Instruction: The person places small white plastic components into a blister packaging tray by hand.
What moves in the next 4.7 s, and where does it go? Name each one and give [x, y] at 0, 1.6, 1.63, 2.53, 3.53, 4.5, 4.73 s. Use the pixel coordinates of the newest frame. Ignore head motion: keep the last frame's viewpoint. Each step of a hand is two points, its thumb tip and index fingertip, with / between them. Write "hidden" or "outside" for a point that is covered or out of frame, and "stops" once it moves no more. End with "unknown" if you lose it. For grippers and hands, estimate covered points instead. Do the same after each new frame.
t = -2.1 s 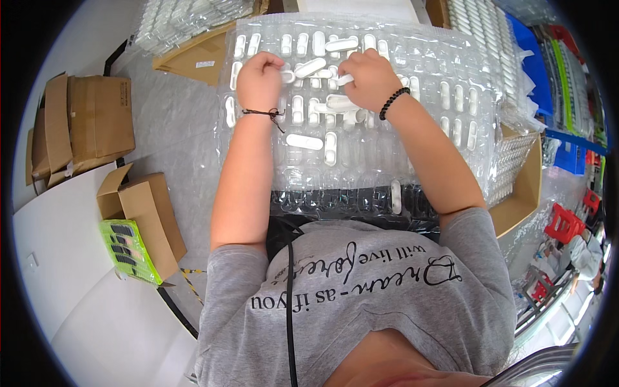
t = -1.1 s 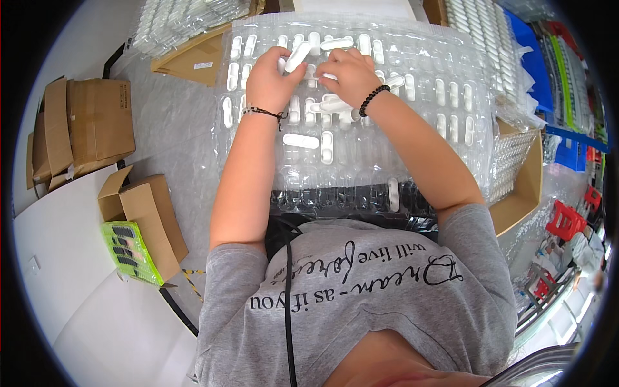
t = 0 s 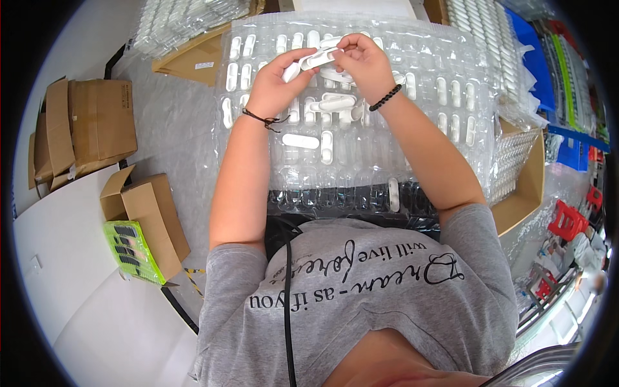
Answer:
white oblong plastic component: [291, 72] [290, 68] [288, 67] [273, 85] hidden hidden hidden
white oblong plastic component: [319, 59] [316, 63] [315, 62] [277, 75] [296, 46] [314, 68] [310, 60]
white oblong plastic component: [338, 103] [338, 103] [338, 103] [338, 103] [319, 108] [327, 64] [327, 67]
left hand: [313, 75]/[314, 55] [308, 68]/[310, 60] [305, 68]/[307, 61] [280, 55]/[279, 45] [295, 51]/[285, 46] [320, 75]/[319, 69] [310, 69]/[311, 59]
right hand: [334, 56]/[332, 52] [327, 69]/[322, 62] [328, 67]/[323, 61] [342, 52]/[346, 51] [323, 113]/[311, 107] [321, 70]/[315, 62] [331, 61]/[327, 51]

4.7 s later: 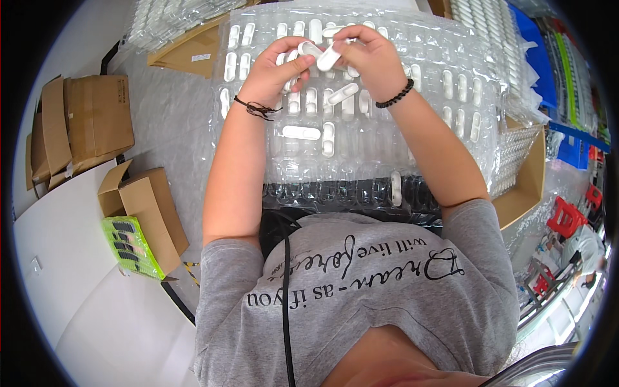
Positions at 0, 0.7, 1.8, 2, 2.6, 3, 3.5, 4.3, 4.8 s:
white oblong plastic component: hidden hidden [269, 77] [275, 80] [298, 89] hidden hidden hidden hidden
white oblong plastic component: [329, 58] [323, 50] [291, 61] [298, 72] [310, 87] [320, 89] [314, 79] [312, 93] [337, 89]
white oblong plastic component: [342, 94] [342, 94] [344, 90] [351, 58] [341, 65] [327, 50] [317, 44] [323, 56] [325, 60]
left hand: [311, 60]/[312, 49] [316, 57]/[310, 42] [279, 56]/[280, 36] [290, 51]/[293, 40] [326, 72]/[322, 54] [332, 70]/[324, 51] [320, 51]/[314, 48] [326, 65]/[324, 60] [329, 65]/[328, 67]
right hand: [332, 51]/[328, 41] [328, 58]/[326, 50] [347, 93]/[342, 90] [350, 69]/[349, 63] [351, 72]/[356, 66] [336, 61]/[341, 55] [335, 53]/[330, 39] [334, 66]/[313, 38] [332, 70]/[314, 38]

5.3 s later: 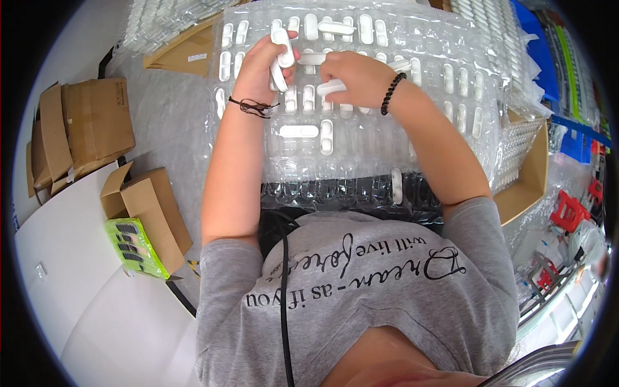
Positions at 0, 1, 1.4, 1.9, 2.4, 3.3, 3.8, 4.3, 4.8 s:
white oblong plastic component: [278, 75] [308, 37] outside outside outside outside hidden hidden hidden
white oblong plastic component: [332, 87] [347, 21] hidden hidden hidden hidden hidden hidden hidden
white oblong plastic component: [282, 46] [332, 8] outside outside stops
white oblong plastic component: [311, 26] [311, 26] [311, 26] [311, 26] [312, 28] [310, 28] [326, 38] [327, 42] [322, 38]
white oblong plastic component: [336, 28] [336, 28] [336, 28] [336, 28] [339, 33] [349, 33] [340, 29] [330, 26] [330, 26]
left hand: [282, 48]/[294, 36] [345, 10]/[347, 13] outside outside [324, 36]/[312, 25] [313, 26]/[316, 14] [324, 39]/[325, 26] [322, 39]/[329, 29] [323, 40]/[326, 32]
right hand: [330, 96]/[331, 84] [362, 36]/[360, 11] [343, 49]/[353, 33] [338, 57]/[354, 32] [348, 49]/[354, 42] [350, 45]/[361, 50] [334, 41]/[331, 23] [345, 36]/[342, 31] [340, 40]/[337, 37]

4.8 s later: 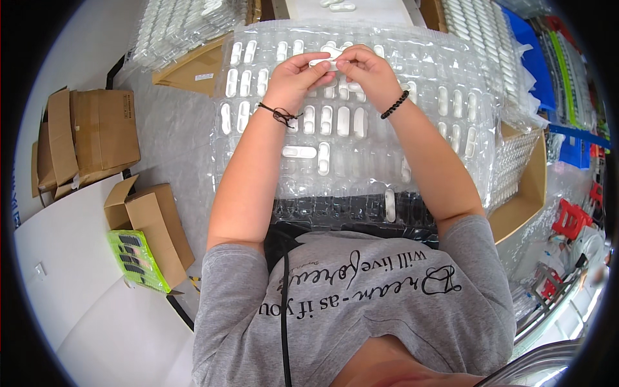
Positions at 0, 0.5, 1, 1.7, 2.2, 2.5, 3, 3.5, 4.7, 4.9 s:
white oblong plastic component: [325, 63] [328, 63] [321, 70] [320, 61] [327, 60] [330, 64] [329, 62] [320, 4] hidden hidden
white oblong plastic component: [331, 50] [331, 50] [331, 50] [331, 50] [331, 50] [331, 50] [331, 50] [331, 50] [337, 38] [328, 30]
left hand: [325, 65]/[329, 58] [332, 70]/[325, 53] [318, 60]/[325, 54] [320, 62]/[323, 50] [320, 63]/[324, 55] [324, 68]/[330, 58] [318, 65]/[326, 56] [312, 3]/[312, 4] [334, 49]/[326, 32] [326, 40]/[327, 21]
right hand: [341, 65]/[338, 62] [351, 55]/[355, 55] [336, 69]/[342, 69] [334, 74]/[332, 69] [343, 63]/[347, 52] [344, 66]/[344, 53] [342, 70]/[339, 59] [349, 70]/[348, 56] [365, 59]/[362, 53] [361, 62]/[356, 56]

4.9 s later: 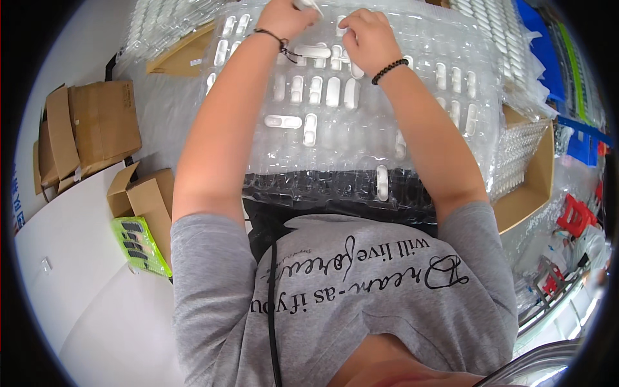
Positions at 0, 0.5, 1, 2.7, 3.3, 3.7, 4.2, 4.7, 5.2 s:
white oblong plastic component: [309, 7] [269, 57] [272, 57] [298, 64] [299, 66] [302, 17] outside hidden hidden
white oblong plastic component: [356, 67] [356, 67] [356, 67] [356, 67] [356, 67] [356, 67] [359, 50] [364, 53] [351, 54]
left hand: [309, 17]/outside [264, 57]/[266, 44] [272, 58]/[276, 49] [292, 53]/[300, 42] [294, 56]/[303, 46] [291, 3]/[298, 5] outside [322, 53]/[319, 39] [329, 57]/[321, 46]
right hand: [348, 38]/[343, 32] [296, 131]/[270, 135] [288, 138]/[273, 135] [306, 69]/[301, 62] [306, 73]/[303, 68] [354, 41]/[351, 35] [355, 55]/[352, 49] [359, 29]/[357, 25] [365, 66]/[364, 57]

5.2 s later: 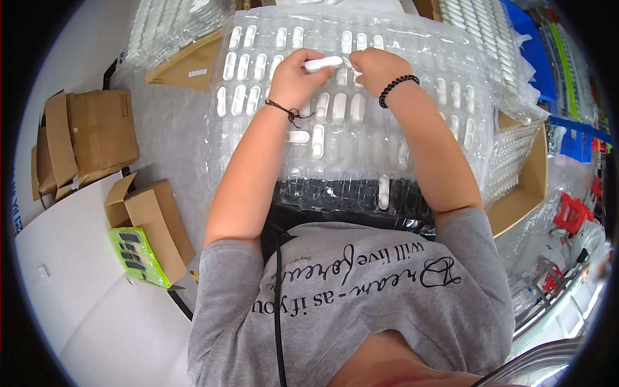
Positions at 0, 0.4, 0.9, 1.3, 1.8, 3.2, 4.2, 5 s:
white oblong plastic component: [323, 63] [318, 55] [321, 53] [323, 65] [325, 62] [323, 62] [321, 49] [343, 25]
white oblong plastic component: [352, 68] [354, 64] [353, 64] [353, 63] [353, 57] [350, 63] [367, 57] [365, 66]
left hand: [331, 71]/[323, 60] [323, 64]/[317, 53] [328, 62]/[324, 46] [320, 54]/[326, 48] [316, 53]/[323, 45] [318, 56]/[325, 42] [314, 36]/[321, 33] [353, 35]/[354, 30]
right hand: [365, 79]/[364, 70] [353, 75]/[353, 67] [343, 59]/[339, 51] [335, 70]/[330, 62] [334, 64]/[330, 58] [330, 68]/[330, 63] [359, 41]/[349, 34] [362, 26]/[358, 15]

